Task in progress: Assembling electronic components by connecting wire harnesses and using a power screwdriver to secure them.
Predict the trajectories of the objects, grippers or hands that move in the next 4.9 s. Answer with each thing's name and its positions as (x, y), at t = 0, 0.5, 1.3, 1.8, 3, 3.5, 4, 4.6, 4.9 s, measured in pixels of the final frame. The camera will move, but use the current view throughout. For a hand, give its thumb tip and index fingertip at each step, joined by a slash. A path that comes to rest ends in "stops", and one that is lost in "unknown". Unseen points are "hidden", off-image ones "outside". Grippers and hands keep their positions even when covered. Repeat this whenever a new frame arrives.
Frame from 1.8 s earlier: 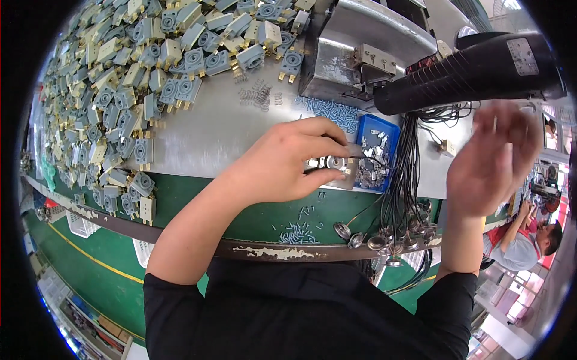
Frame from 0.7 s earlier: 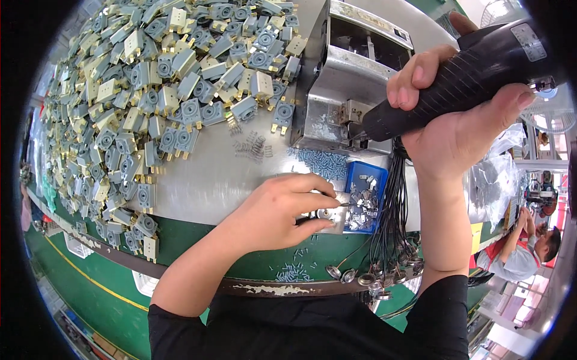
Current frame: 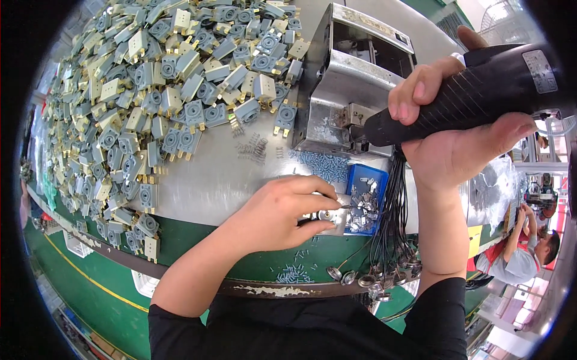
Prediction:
black power screwdriver: (464, 94) (471, 96) (439, 216) (425, 224) (469, 99) (468, 97) (436, 190) (388, 207) (384, 217)
right hand: (544, 143)/(433, 22) (548, 181)/(454, 40) (504, 294)/(452, 108) (485, 299)/(435, 172) (546, 163)/(471, 38) (538, 130)/(450, 33) (537, 243)/(436, 56) (491, 295)/(392, 82) (478, 300)/(401, 118)

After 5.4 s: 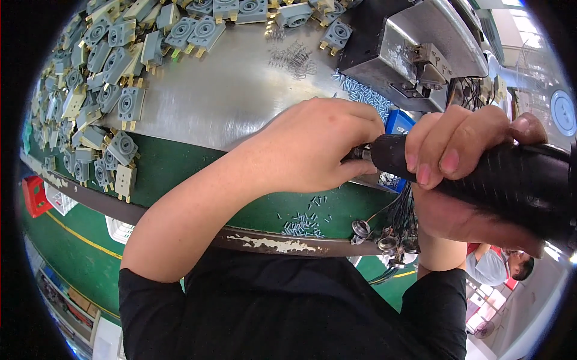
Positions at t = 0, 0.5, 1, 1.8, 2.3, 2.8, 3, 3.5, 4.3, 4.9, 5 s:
black power screwdriver: (482, 175) (526, 131) (529, 99) stops
assembled thermostat with metal cap and black lead: (357, 154) (361, 154) (354, 169) (355, 149) (514, 82) (503, 91) stops
round metal capsule with black lead: hidden hidden hidden hidden hidden hidden hidden hidden (434, 213) (438, 216) (432, 201)
left hand: (365, 170)/(368, 145) (361, 167)/(379, 145) (357, 184)/(370, 167) (356, 166)/(366, 136) (361, 209)/(378, 169) (362, 210)/(366, 183) (363, 210)/(370, 191) (365, 208)/(376, 198) (417, 223)/(431, 199) (420, 224)/(425, 201) (427, 221)/(436, 190)

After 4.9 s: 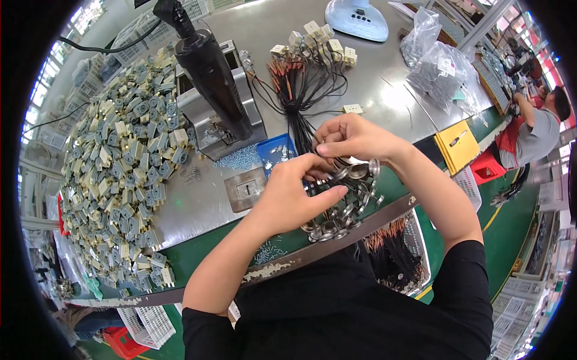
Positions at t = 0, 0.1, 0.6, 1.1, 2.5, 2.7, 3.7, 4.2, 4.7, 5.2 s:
round metal capsule with black lead: (358, 170) (327, 169) (252, 185) hidden (226, 190) (232, 189) (254, 204) (235, 191) (232, 179) (239, 186)
left hand: (338, 193)/(331, 173) (335, 186)/(323, 159) (240, 177)/(260, 173) (303, 234)/(292, 226) (220, 183)/(241, 184) (221, 186)/(248, 178) (260, 215)/(258, 199) (217, 191)/(239, 182) (241, 183)/(234, 174) (241, 186)/(254, 185)
right hand: (317, 150)/(314, 148) (301, 147)/(299, 144) (274, 171)/(264, 156) (281, 142)/(278, 119) (255, 174)/(248, 170) (256, 173)/(252, 170) (249, 203)/(266, 186) (254, 183)/(234, 179) (253, 177)/(234, 171) (257, 175)/(233, 177)

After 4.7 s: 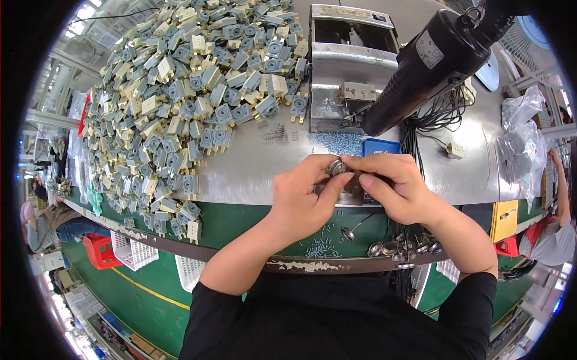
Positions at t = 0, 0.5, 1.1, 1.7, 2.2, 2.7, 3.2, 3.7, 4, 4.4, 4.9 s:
round metal capsule with black lead: (336, 168) (342, 180) (345, 168) (341, 167) (341, 165) (340, 163) (345, 173) (343, 166) (348, 161) (391, 196) (377, 194)
left hand: (342, 175)/(338, 161) (346, 182)/(354, 184) (351, 174)/(352, 178) (338, 178)/(340, 157) (338, 173)/(340, 154) (340, 170)/(340, 147) (347, 176)/(353, 178) (348, 168)/(350, 175) (353, 166)/(360, 169) (242, 145)/(227, 134) (265, 199)/(253, 164)
right hand: (364, 180)/(346, 163) (368, 179)/(343, 169) (363, 172)/(346, 156) (366, 171)/(356, 159) (368, 169)/(354, 158) (367, 172)/(355, 159) (367, 175)/(343, 163) (364, 174)/(352, 155) (372, 180)/(354, 152) (391, 189)/(385, 172) (387, 185)/(387, 173)

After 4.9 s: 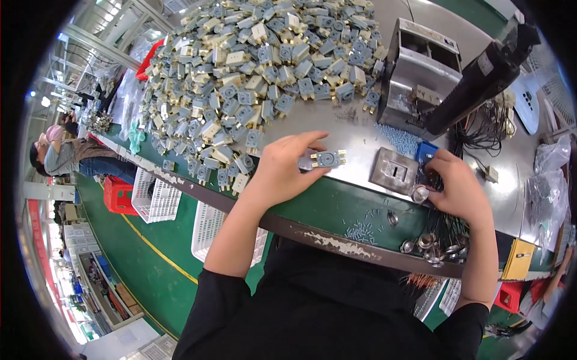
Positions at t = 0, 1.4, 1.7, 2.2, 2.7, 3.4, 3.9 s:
round metal capsule with black lead: (420, 193) (437, 211) (435, 206) (423, 200) (421, 200) (418, 200) (408, 166)
grey switch housing with brass terminals: (325, 159) (397, 168) stops
left hand: (323, 170)/(325, 134) (361, 130)/(362, 120) (361, 128)/(362, 123) (387, 172)/(396, 156) (394, 185)/(396, 172) (392, 182)/(397, 170) (396, 186)/(406, 155)
right hand: (431, 188)/(432, 177) (435, 179)/(434, 171) (435, 183)/(433, 175) (438, 186)/(431, 176) (440, 197)/(428, 189) (434, 202)/(428, 193) (425, 172)/(422, 168)

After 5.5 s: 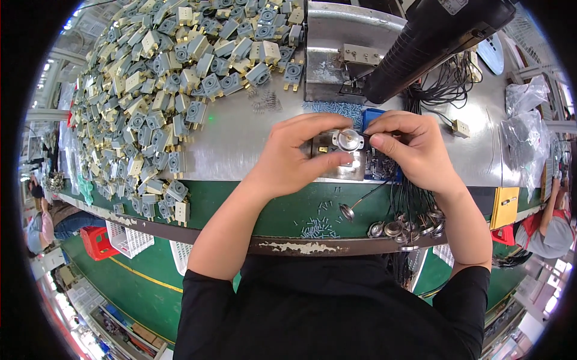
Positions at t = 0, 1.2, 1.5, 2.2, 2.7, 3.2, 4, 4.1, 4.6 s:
black power screwdriver: (431, 40) (431, 40) (431, 40) (431, 40) (431, 40) (431, 40) (441, 37) (434, 21) (439, 3)
round metal capsule with black lead: (348, 139) (343, 157) (344, 158) (343, 155) (344, 156) (344, 155) (339, 160) stops
grey switch housing with brass terminals: (339, 151) (332, 156) (332, 157) (330, 155) (328, 155) (330, 154) (327, 160) stops
left hand: (345, 161)/(347, 125) (343, 170)/(348, 148) (342, 171)/(345, 148) (345, 170)/(349, 148) (343, 170)/(342, 146) (343, 170)/(343, 144) (342, 172)/(349, 152) stops
right hand: (372, 143)/(369, 137) (375, 163)/(363, 151) (383, 152)/(363, 143) (369, 140)/(364, 132) (362, 146)/(354, 129) (365, 153)/(349, 130) (480, 57)/outside (495, 28)/outside outside

